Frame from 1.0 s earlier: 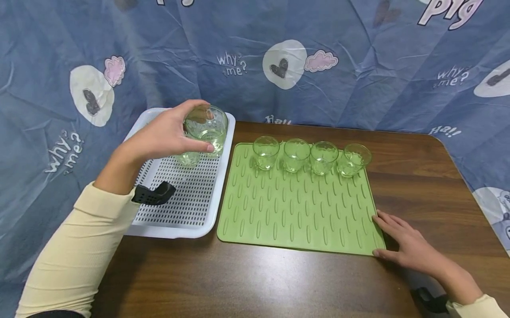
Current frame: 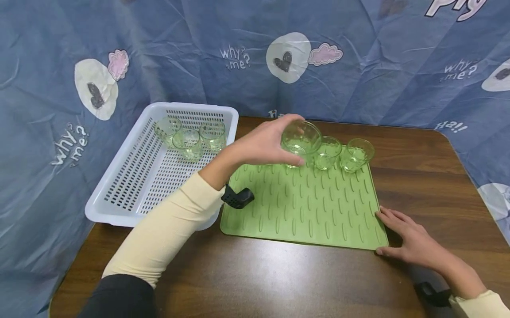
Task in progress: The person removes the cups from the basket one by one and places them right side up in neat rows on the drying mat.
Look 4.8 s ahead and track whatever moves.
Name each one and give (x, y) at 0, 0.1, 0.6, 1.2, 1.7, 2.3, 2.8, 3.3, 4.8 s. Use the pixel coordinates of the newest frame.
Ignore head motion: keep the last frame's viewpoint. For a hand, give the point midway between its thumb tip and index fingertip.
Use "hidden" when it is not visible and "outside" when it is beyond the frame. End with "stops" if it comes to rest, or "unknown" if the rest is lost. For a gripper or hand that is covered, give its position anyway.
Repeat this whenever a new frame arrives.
green glass cup: (300, 142) (310, 148) (334, 168) (355, 197) (364, 208) (370, 211) stops
left hand: (296, 142) (305, 147) (327, 167) (351, 195) (360, 206) (365, 209) (365, 208) (363, 204) (277, 123)

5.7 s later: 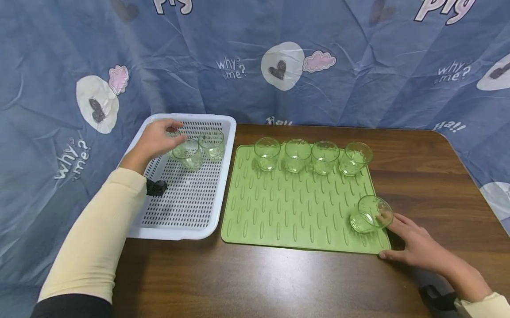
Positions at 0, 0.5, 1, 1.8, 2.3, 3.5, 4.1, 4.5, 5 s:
green glass cup: (188, 155) (188, 156) (187, 162) (188, 167) (185, 163) (186, 161) (186, 159) (182, 154) (189, 147)
left hand: (179, 133) (187, 146) (187, 153) (186, 160) (184, 158) (183, 156) (183, 153) (179, 149) (185, 143)

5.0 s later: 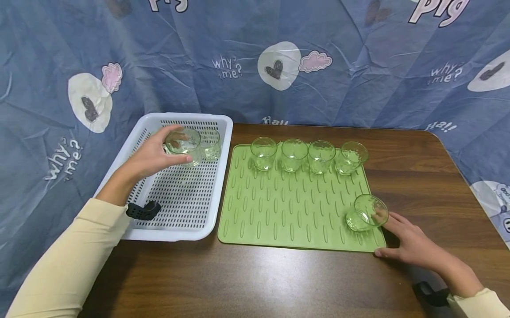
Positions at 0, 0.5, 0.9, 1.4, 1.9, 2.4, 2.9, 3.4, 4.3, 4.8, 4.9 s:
green glass cup: (185, 147) (204, 145) (246, 151) (293, 162) (324, 199) (330, 211) stops
left hand: (181, 143) (203, 141) (243, 148) (289, 162) (319, 198) (325, 211) (327, 210) (327, 207) (304, 198) (240, 202) (229, 196)

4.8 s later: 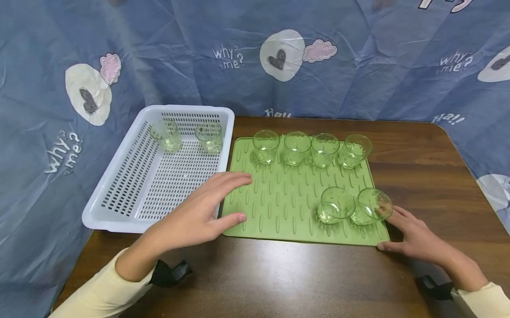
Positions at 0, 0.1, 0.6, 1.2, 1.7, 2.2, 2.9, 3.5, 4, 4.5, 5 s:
green glass cup: (167, 136) (167, 136) (167, 136) (167, 136) (167, 136) (170, 137) (170, 137) (158, 128) (165, 121) (197, 120) (250, 152)
left hand: (243, 196) (231, 190) (204, 170) (164, 131) (160, 122) (161, 130) (162, 131) (151, 121) (161, 116) (195, 116) (247, 149)

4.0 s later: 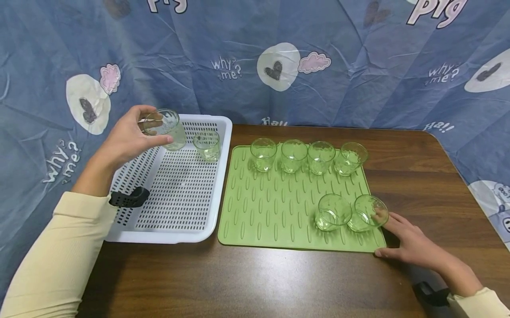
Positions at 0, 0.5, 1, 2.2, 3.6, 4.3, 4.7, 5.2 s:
green glass cup: (164, 129) (196, 128) (249, 159) (296, 212) (299, 212) stops
left hand: (160, 124) (194, 124) (245, 156) (291, 209) (287, 208) (234, 178) (206, 147) (184, 132)

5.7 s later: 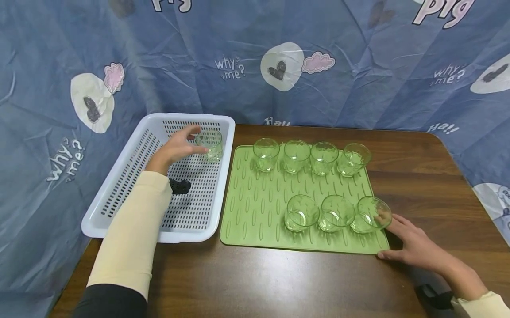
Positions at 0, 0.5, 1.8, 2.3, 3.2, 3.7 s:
green glass cup: (210, 145) (210, 145) (201, 137) (221, 130) (263, 184) (266, 211)
left hand: (198, 138) (204, 139) (196, 132) (216, 127) (259, 183) (261, 206)

